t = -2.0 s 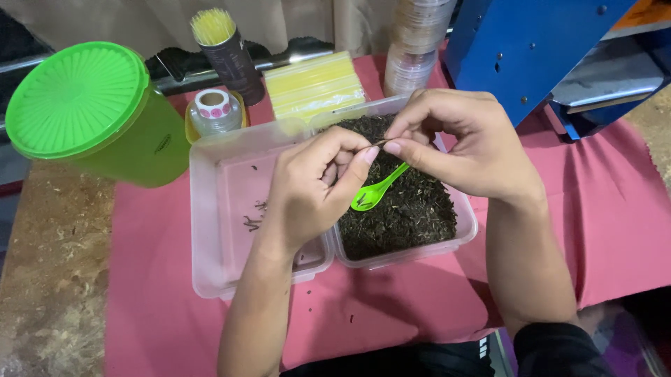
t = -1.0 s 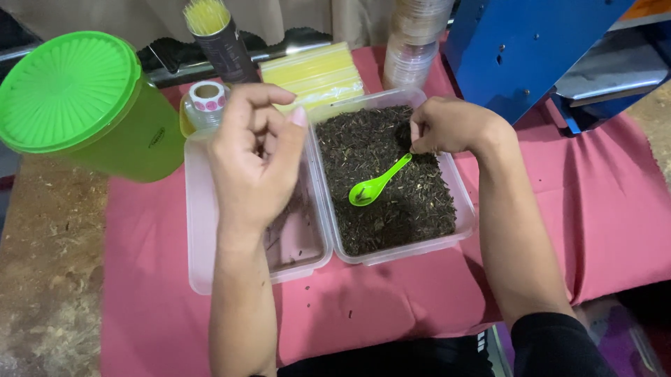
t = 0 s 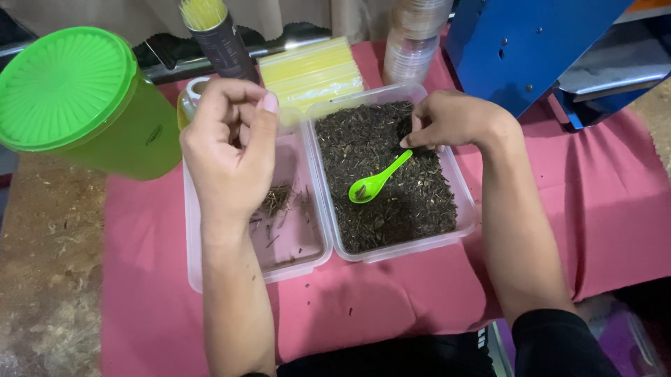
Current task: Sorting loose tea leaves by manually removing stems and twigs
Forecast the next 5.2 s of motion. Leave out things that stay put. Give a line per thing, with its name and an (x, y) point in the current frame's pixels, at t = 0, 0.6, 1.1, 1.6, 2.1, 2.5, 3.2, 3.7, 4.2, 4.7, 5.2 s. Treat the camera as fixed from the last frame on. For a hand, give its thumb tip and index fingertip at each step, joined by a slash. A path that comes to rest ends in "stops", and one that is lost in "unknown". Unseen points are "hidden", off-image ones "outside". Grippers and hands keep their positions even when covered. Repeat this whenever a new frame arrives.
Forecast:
left hand: (267, 97)/(264, 106) (269, 99)/(266, 110) (278, 101)/(275, 119) (321, 116)/(311, 138) (368, 145)/(357, 151) (383, 152)/(380, 146) (446, 209)/(442, 201) (443, 208)/(440, 203) (433, 193)/(431, 187) (394, 158)/(386, 154) (367, 139)/(362, 141)
right hand: (404, 146)/(422, 148) (399, 133)/(420, 139) (388, 125)/(386, 129) (389, 126)/(383, 130) (394, 142)/(394, 144) (400, 135)/(404, 136) (456, 211)/(454, 205) (460, 210)/(459, 210) (455, 207)/(456, 201) (415, 168)/(415, 169) (387, 141)/(381, 145)

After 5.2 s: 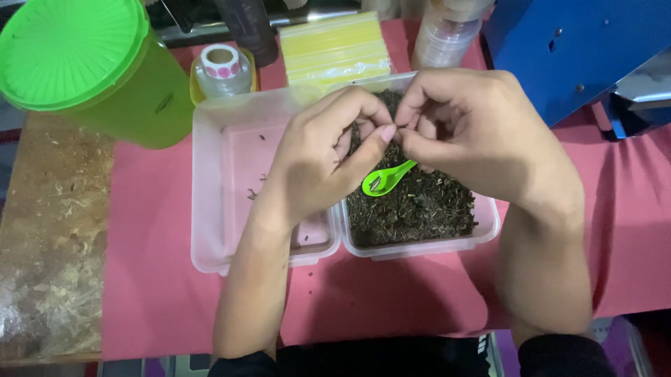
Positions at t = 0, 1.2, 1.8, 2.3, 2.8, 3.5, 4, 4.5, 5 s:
short curved tea twig: hidden (357, 105) (343, 90) (336, 81) (331, 90) (324, 83) (335, 90) (370, 113) (363, 115)
long dark brown tea twig: hidden (368, 103) (402, 61) (418, 76) (425, 60) (415, 60) (405, 70) (383, 111) (375, 115)
left hand: (391, 131)/(385, 133) (339, 114)/(336, 110) (336, 102)/(326, 95) (322, 97)/(323, 96) (312, 95)/(319, 104) (304, 91)/(318, 104) (313, 99)/(327, 120) (361, 112)/(351, 132) (355, 109)/(347, 134)
right hand: (412, 134)/(406, 138) (365, 113)/(380, 107) (399, 83)/(419, 87) (425, 73)/(426, 90) (436, 68)/(413, 80) (421, 77)/(401, 93) (415, 80)/(403, 87) (383, 111)/(389, 110) (381, 121)/(380, 111)

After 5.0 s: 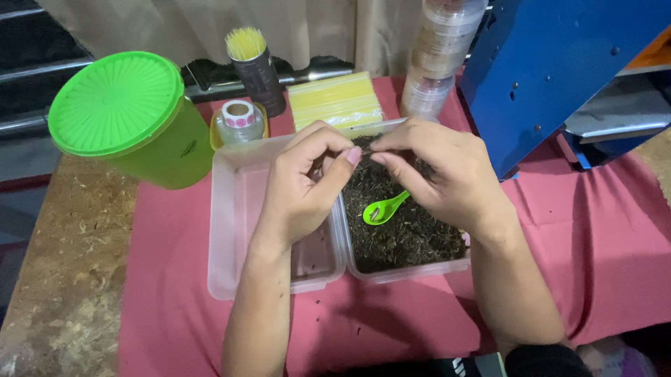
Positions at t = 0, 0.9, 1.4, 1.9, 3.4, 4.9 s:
short curved tea twig: (363, 153) (346, 150) (346, 154) (343, 154) (351, 144) (382, 167)
long dark brown tea twig: (372, 153) (405, 141) (412, 150) (410, 147) (411, 135) (401, 153)
left hand: (356, 149)/(350, 168) (323, 143)/(335, 166) (321, 145)/(336, 180) (317, 145)/(337, 179) (341, 150)/(351, 149) (373, 162)/(376, 173)
right hand: (377, 157)/(376, 150) (423, 140)/(422, 137) (434, 141)/(432, 156) (433, 139)/(432, 160) (417, 138)/(429, 130) (420, 143)/(427, 146)

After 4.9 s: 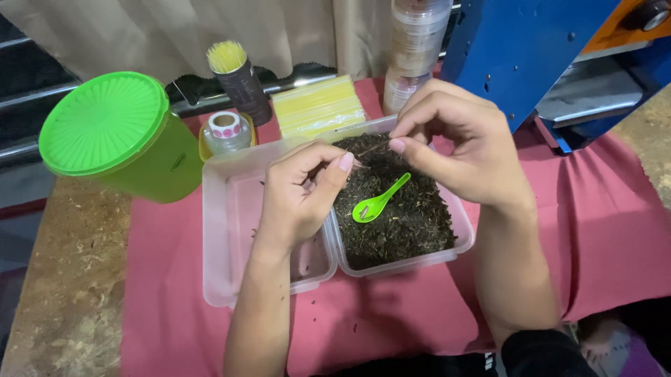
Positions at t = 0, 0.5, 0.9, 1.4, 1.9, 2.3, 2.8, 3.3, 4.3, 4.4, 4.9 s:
short curved tea twig: (359, 164) (362, 160) (384, 165) (400, 181) (391, 181) (390, 181) (391, 182) hidden hidden hidden hidden
long dark brown tea twig: (373, 149) (392, 156) (401, 161) (413, 173) hidden hidden hidden (395, 173) hidden hidden hidden
left hand: (349, 160)/(353, 170) (355, 156)/(358, 165) (376, 163)/(375, 171) (392, 180)/(394, 178) (384, 179)/(388, 181) (381, 180)/(388, 181) (383, 179)/(387, 180) (382, 177)/(391, 174) (384, 176)/(390, 175) (383, 176)/(391, 174) (379, 174)/(389, 169)
right hand: (390, 138)/(397, 140) (405, 147)/(411, 148) (409, 155)/(414, 154) (416, 173)/(419, 169) (411, 175)/(416, 173) (414, 173)/(416, 175) (402, 180)/(403, 177) (399, 170)/(402, 169) (413, 174)/(419, 172) (413, 173)/(419, 171) (418, 165)/(420, 165)

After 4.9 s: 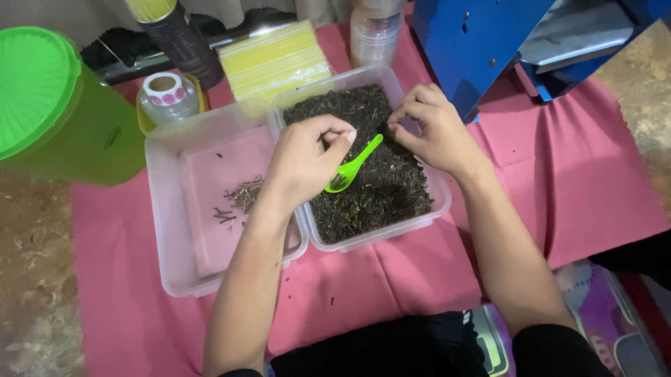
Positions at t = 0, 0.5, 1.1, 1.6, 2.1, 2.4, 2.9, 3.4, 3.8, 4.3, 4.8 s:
left hand: (346, 138)/(357, 132) (315, 122)/(324, 115) (319, 123)/(323, 116) (347, 134)/(349, 138) (359, 91)/(353, 92) (365, 94)/(362, 88) (367, 93)/(366, 92) (365, 94)/(365, 92) (362, 88)/(366, 87) (328, 78)/(323, 75) (272, 82)/(267, 79)
right hand: (390, 125)/(392, 124) (389, 126)/(390, 123) (380, 98)/(381, 92) (389, 91)/(392, 89) (380, 93)/(376, 84) (379, 92)/(377, 85) (380, 94)/(378, 87) (386, 92)/(374, 86) (377, 94)/(372, 87) (378, 100)/(381, 93) (379, 88)/(384, 84)

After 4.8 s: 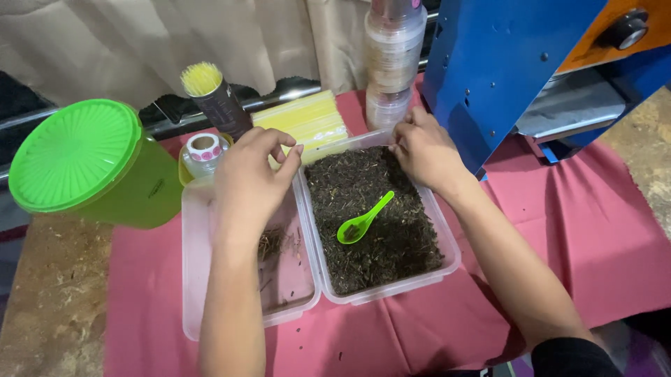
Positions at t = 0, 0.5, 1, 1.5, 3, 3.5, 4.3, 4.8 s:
thin pale tea stem: hidden (343, 186) (325, 194) (334, 193) (327, 192) (326, 191) (336, 178) hidden
left hand: (298, 151)/(294, 148) (312, 181)/(315, 171) (315, 195)/(322, 184) (325, 202)/(325, 196) (313, 198)/(314, 198) (310, 191)/(313, 199) (297, 187)/(303, 190) (301, 189)/(306, 193)
right hand: (393, 150)/(397, 146) (356, 190)/(356, 186) (338, 197)/(335, 195) (343, 181)/(349, 188) (337, 177)/(346, 197) (337, 183)/(343, 194) (341, 176)/(341, 183) (351, 171)/(346, 181)

